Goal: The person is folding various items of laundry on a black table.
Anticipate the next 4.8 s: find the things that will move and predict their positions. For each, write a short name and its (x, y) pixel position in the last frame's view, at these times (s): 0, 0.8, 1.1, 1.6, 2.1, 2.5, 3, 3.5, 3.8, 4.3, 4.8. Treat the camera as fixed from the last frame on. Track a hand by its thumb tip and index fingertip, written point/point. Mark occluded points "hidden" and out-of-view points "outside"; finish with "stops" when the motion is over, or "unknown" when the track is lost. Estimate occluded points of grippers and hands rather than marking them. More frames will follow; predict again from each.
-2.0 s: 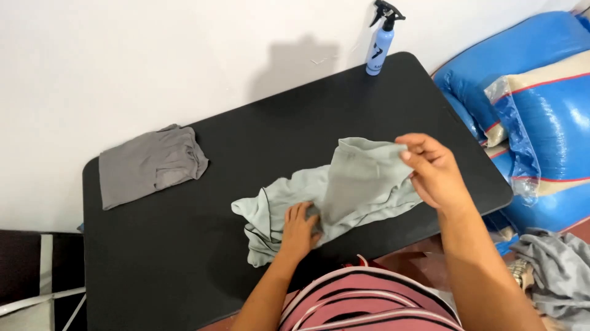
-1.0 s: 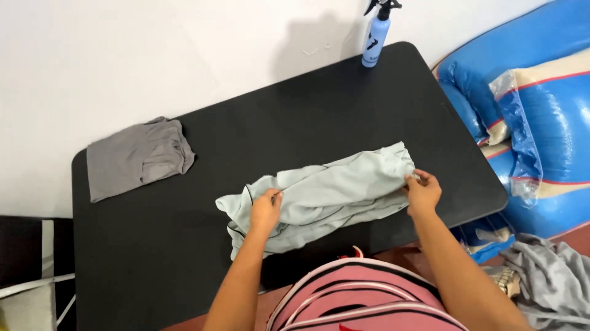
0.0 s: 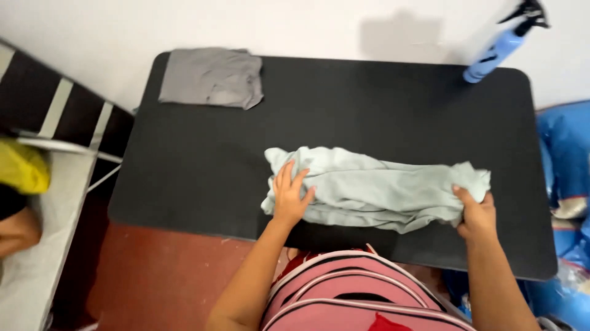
pale green top with black piping: (373, 190) (341, 184) (341, 180) (288, 178) (329, 182) (364, 207) (329, 189) (232, 153) (215, 114) (189, 90) (199, 83)
left hand: (316, 189)/(307, 170) (313, 184)/(293, 163) (309, 171)/(302, 146) (327, 190)/(316, 175) (307, 173)/(311, 171) (297, 183)/(310, 184) (254, 165)/(270, 174) (166, 130)/(183, 141) (149, 90)/(161, 99) (169, 104)/(157, 83) (187, 124)/(177, 98)
right hand: (454, 187)/(467, 184) (372, 189)/(389, 172) (373, 195)/(395, 181) (306, 205)/(318, 182) (375, 201)/(371, 192) (396, 198)/(391, 190) (367, 161)/(362, 157) (273, 98)/(273, 99) (262, 88)/(264, 90) (230, 96)/(227, 82) (227, 131)/(225, 111)

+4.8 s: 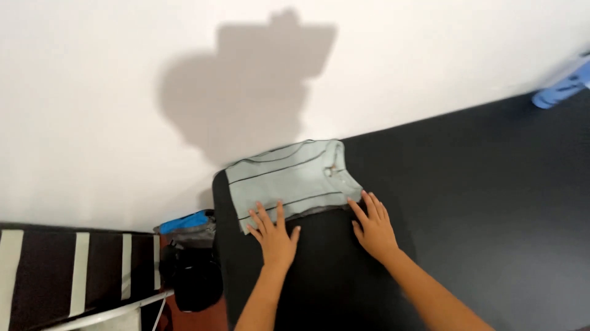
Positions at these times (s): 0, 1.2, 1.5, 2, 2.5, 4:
left hand: (298, 228)/(280, 201) outside outside outside outside outside
right hand: (355, 221)/(348, 199) outside outside outside outside outside

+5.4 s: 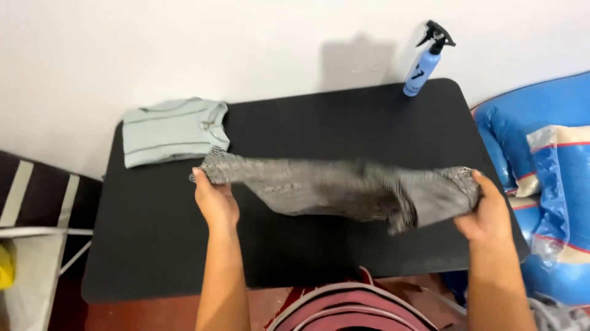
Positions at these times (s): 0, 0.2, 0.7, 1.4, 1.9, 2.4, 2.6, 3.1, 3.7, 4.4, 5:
black-and-white patterned garment: (336, 188) (325, 190) (327, 196) (295, 220) (306, 163) (303, 168) (305, 170) (322, 164) (312, 183) (330, 146) (324, 175)
left hand: (200, 169)/(216, 164) (230, 186)/(234, 190) (254, 210)/(257, 207) (191, 227)/(212, 239) (272, 146)/(256, 129) (278, 231)/(266, 212) (280, 230)/(266, 215) (353, 250)/(336, 203) (299, 234)/(296, 224) (270, 117)/(279, 123) (299, 233)/(288, 208)
right hand: (466, 174)/(455, 174) (438, 190)/(443, 182) (350, 194)/(356, 168) (412, 220)/(407, 217) (391, 165)/(399, 152) (364, 224)/(358, 211) (385, 217)/(382, 209) (349, 225)/(343, 220) (368, 214)/(357, 197) (373, 202)/(361, 185) (390, 226)/(390, 204)

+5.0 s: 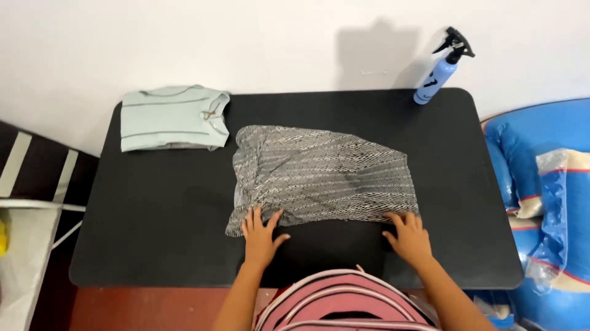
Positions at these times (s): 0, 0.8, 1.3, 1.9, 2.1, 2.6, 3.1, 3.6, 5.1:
black-and-white patterned garment: (323, 177) (336, 194) (335, 188) (330, 115) (340, 138) (345, 170) (344, 184) (349, 194) (333, 159)
left hand: (289, 235)/(280, 209) (259, 236)/(254, 216) (244, 179)/(252, 175) (194, 138)/(188, 101) (230, 176)/(238, 154) (251, 226)/(255, 219) (263, 238)/(252, 225) (278, 165)/(274, 158) (295, 103)/(289, 98)
right hand: (384, 239)/(387, 216) (466, 216)/(466, 212) (446, 179)/(447, 169) (524, 127)/(525, 120) (457, 182)/(467, 173) (444, 234)/(449, 225) (427, 255)/(433, 252) (407, 204)/(414, 199) (396, 116)/(400, 106)

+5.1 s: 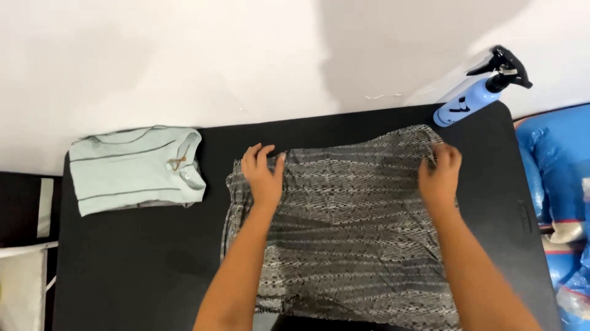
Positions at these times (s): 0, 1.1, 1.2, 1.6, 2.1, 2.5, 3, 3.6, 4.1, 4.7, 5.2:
black-and-white patterned garment: (346, 234) (383, 276) (383, 276) (377, 271) (367, 270) (365, 268) (356, 253) (341, 206) (335, 202) (334, 202) (361, 260)
left hand: (281, 156)/(271, 150) outside outside outside outside outside outside/(290, 323) (262, 217)/(259, 210) (263, 187)/(256, 181) (241, 252)/(235, 233) (262, 324)/(253, 303)
right hand: (428, 162)/(436, 150) outside outside outside/(445, 326) outside/(460, 330) outside (483, 326)/(465, 313) (446, 185)/(432, 180) (420, 161)/(423, 143) (433, 229)/(435, 208) (471, 304)/(471, 280)

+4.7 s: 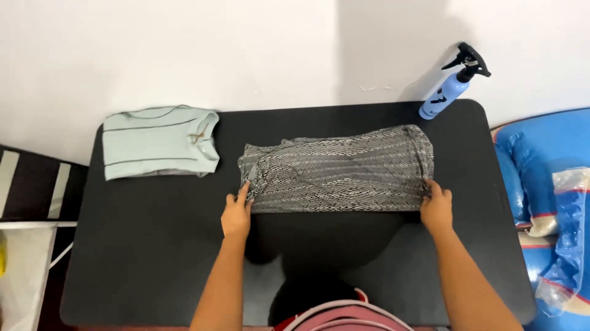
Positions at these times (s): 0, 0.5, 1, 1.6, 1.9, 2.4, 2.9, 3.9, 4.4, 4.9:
black-and-white patterned garment: (337, 175) (357, 230) (358, 231) (350, 243) (348, 241) (348, 241) (347, 247) (352, 243) (312, 243) (322, 236)
left hand: (250, 202)/(246, 184) (261, 268)/(256, 247) (263, 244)/(257, 236) (257, 243)/(250, 230) (301, 276)/(289, 255) (310, 275)/(299, 252) (311, 275)/(299, 250) (305, 265)/(298, 246) (264, 259)/(274, 244) (287, 271)/(283, 254)
right hand: (426, 201)/(428, 182) (455, 270)/(456, 247) (398, 269)/(392, 247) (384, 288)/(377, 264) (392, 286)/(390, 263) (437, 255)/(446, 239) (452, 224)/(459, 204) (432, 241)/(422, 244) (287, 276)/(308, 241) (365, 263)/(369, 244)

